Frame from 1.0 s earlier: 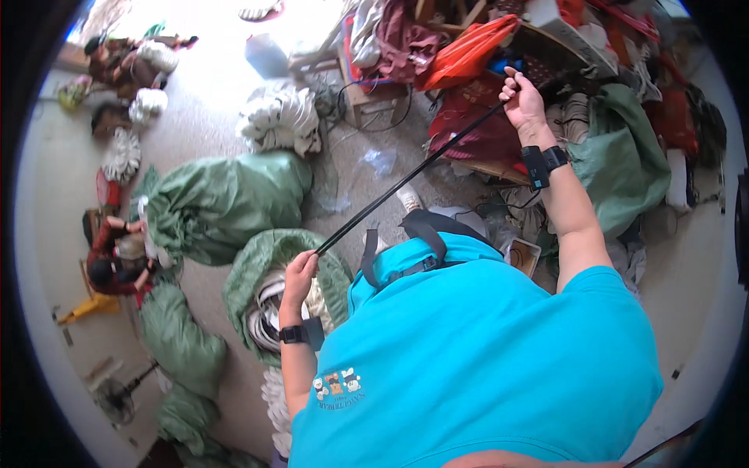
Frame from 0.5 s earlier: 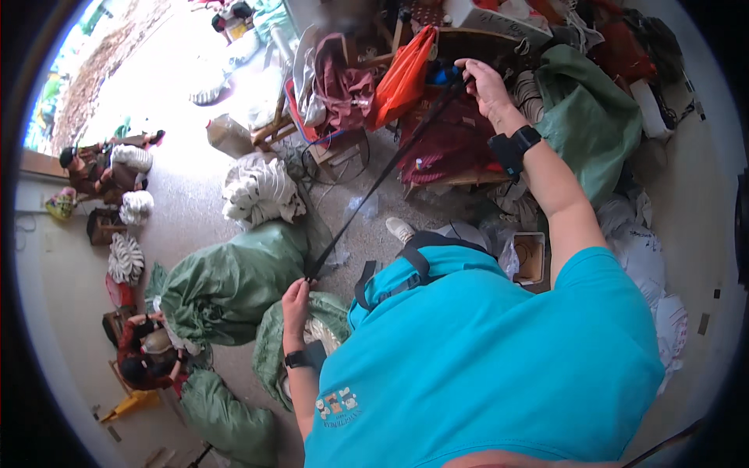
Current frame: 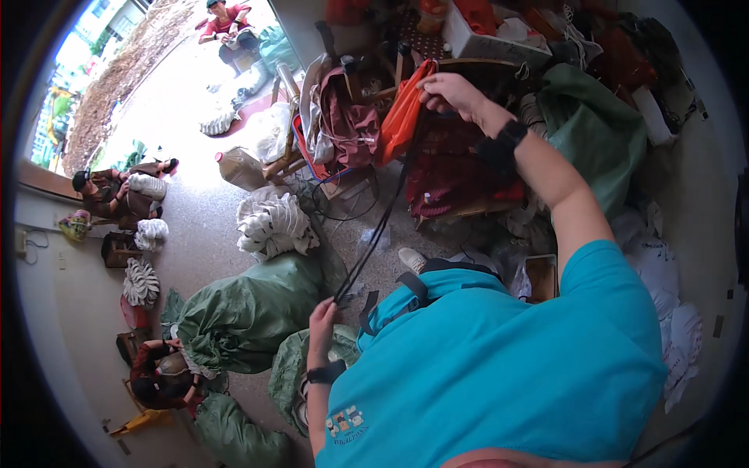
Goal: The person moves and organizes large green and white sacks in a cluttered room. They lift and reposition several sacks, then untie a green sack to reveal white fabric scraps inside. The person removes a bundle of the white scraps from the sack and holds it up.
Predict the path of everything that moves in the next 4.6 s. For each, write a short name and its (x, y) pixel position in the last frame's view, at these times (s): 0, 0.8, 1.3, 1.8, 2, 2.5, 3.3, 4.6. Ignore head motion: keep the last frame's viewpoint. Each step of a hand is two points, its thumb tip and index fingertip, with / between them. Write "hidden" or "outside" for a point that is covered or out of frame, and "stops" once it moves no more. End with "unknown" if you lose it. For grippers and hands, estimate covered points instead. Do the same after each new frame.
bundle of cream fabric strips: (345, 376) (345, 376) (345, 376) (345, 376) (345, 376) (345, 376) (370, 372) (340, 351)
left hand: (333, 305)/(335, 299) (315, 332)/(316, 327) (329, 357)/(331, 354) (387, 390)/(392, 389) (407, 398)/(410, 395) (385, 386)/(369, 393) (396, 386)/(390, 383) (375, 394)/(372, 391)
right hand: (427, 84)/(418, 87) (472, 104)/(468, 107) (445, 170)/(436, 145) (388, 240)/(389, 238) (376, 276)/(378, 273) (379, 344)/(378, 342) (349, 363)/(343, 341) (339, 327)/(343, 332)

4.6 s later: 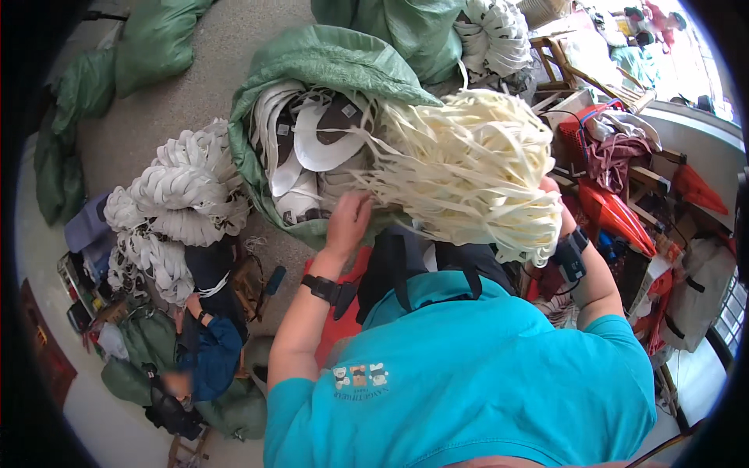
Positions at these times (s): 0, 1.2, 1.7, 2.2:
bundle of cream fabric strips: (474, 170) (682, 232) (685, 236) (680, 203)
left hand: (366, 201)/(365, 194) (620, 192)/(628, 140) (627, 113)/(628, 84) (614, 168)/(608, 178)
right hand: (528, 184)/(504, 177) (679, 201)/(671, 174) (681, 219)/(678, 194) (664, 225)/(658, 202)

